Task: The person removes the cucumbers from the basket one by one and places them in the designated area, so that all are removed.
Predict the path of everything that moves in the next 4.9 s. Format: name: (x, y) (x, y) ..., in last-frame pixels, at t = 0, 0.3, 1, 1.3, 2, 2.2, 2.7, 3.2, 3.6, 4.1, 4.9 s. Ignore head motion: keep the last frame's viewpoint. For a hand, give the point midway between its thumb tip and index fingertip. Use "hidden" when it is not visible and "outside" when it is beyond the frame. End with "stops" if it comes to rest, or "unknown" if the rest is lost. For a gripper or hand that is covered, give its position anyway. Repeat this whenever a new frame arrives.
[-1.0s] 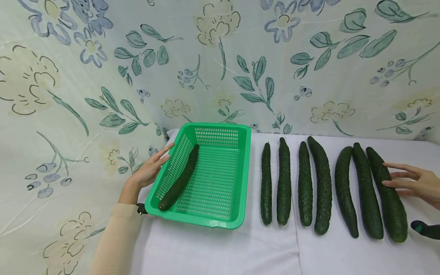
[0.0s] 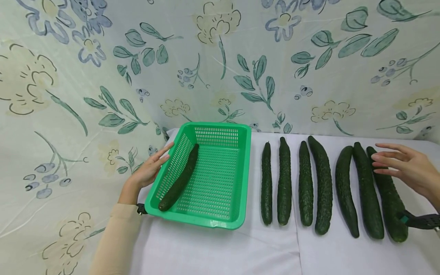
right hand: (378, 152) (367, 147) (333, 144) (322, 143) (293, 137) (282, 134) (255, 134) (226, 138) (207, 144) (198, 154) (191, 160)

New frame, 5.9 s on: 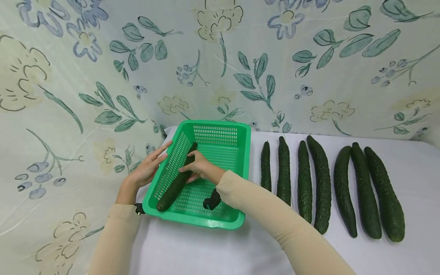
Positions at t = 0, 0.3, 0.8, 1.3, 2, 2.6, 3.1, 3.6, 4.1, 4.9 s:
long dark green cucumber: (181, 178) (181, 178) (183, 172) (187, 168) (206, 166) (226, 170) (249, 170) (270, 174) (291, 176) (337, 180)
right hand: (186, 163) (186, 161) (187, 155) (190, 148) (208, 144) (229, 144) (252, 145) (273, 148) (295, 149) (338, 152)

